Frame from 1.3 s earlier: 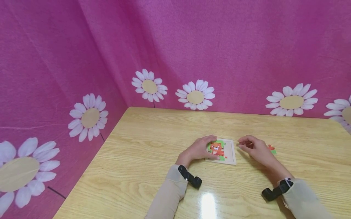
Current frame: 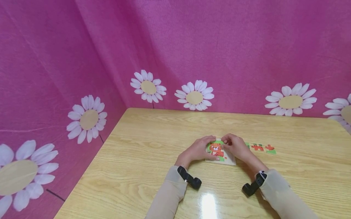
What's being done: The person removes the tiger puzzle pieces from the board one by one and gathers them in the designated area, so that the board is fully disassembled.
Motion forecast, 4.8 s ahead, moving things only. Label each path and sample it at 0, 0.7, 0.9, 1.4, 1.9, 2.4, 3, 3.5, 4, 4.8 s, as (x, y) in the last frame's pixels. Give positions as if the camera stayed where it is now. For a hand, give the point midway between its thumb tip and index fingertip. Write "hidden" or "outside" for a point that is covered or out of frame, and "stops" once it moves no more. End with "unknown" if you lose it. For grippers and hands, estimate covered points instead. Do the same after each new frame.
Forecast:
green and orange tiger head puzzle piece: (219, 143) (219, 142) (219, 143) (219, 142) (219, 142) (218, 142) (220, 143) (222, 143) (225, 144) (233, 147)
right hand: (222, 141) (222, 141) (222, 141) (223, 141) (223, 140) (223, 140) (225, 140) (227, 141) (230, 142) (237, 144)

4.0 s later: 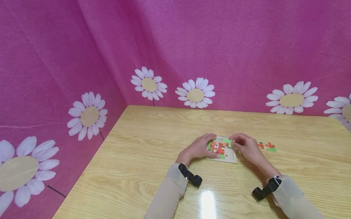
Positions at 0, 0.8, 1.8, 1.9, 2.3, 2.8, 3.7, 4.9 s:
green and orange tiger head puzzle piece: (226, 142) (233, 145) (243, 149) (243, 149) (246, 151) stops
right hand: (231, 140) (238, 142) (246, 145) (247, 146) (249, 147) stops

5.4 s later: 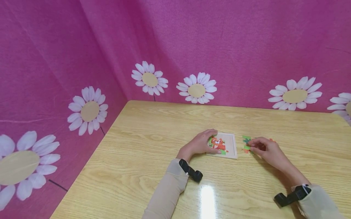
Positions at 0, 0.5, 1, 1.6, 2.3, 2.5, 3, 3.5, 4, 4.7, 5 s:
orange tiger face puzzle piece: (220, 143) (220, 143) (220, 143) (220, 143) (219, 143) (219, 143) (219, 143) (220, 143) (221, 143) (225, 144) (228, 144)
right hand: (248, 144) (239, 144) (229, 143) (223, 141) (221, 141) (222, 141) (222, 140) (222, 140) (223, 140) (228, 140) (229, 141)

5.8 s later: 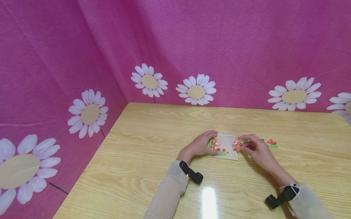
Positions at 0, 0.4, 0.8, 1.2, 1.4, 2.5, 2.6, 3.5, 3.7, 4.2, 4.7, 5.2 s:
orange tiger face puzzle piece: (237, 145) (243, 146) (248, 147) (253, 148) (255, 149) (264, 152) stops
right hand: (239, 142) (244, 142) (249, 143) (254, 144) (256, 145) (265, 146) (266, 146) (264, 147) (263, 148) (263, 148) (260, 147) (250, 147)

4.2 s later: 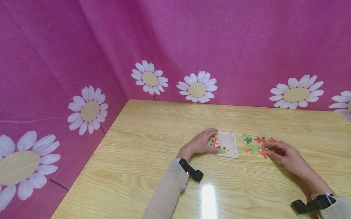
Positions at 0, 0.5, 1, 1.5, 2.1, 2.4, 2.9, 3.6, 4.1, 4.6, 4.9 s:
green puzzle piece with orange paws: (224, 150) (224, 150) (224, 150) (224, 150) (224, 150) (222, 151) (222, 151) (222, 150) (224, 149) (232, 149) (238, 150)
right hand: (264, 146) (261, 146) (250, 145) (237, 146) (225, 147) (225, 148) (225, 147) (226, 147) (228, 146) (234, 145) (240, 145)

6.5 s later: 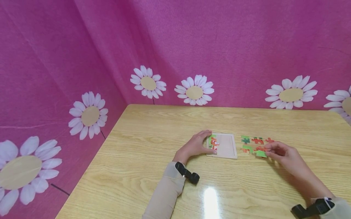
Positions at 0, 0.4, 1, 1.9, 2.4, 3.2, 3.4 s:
green puzzle piece with orange paws: (261, 153) (266, 153) (272, 153) stops
right hand: (263, 148) (267, 148) (273, 148) stops

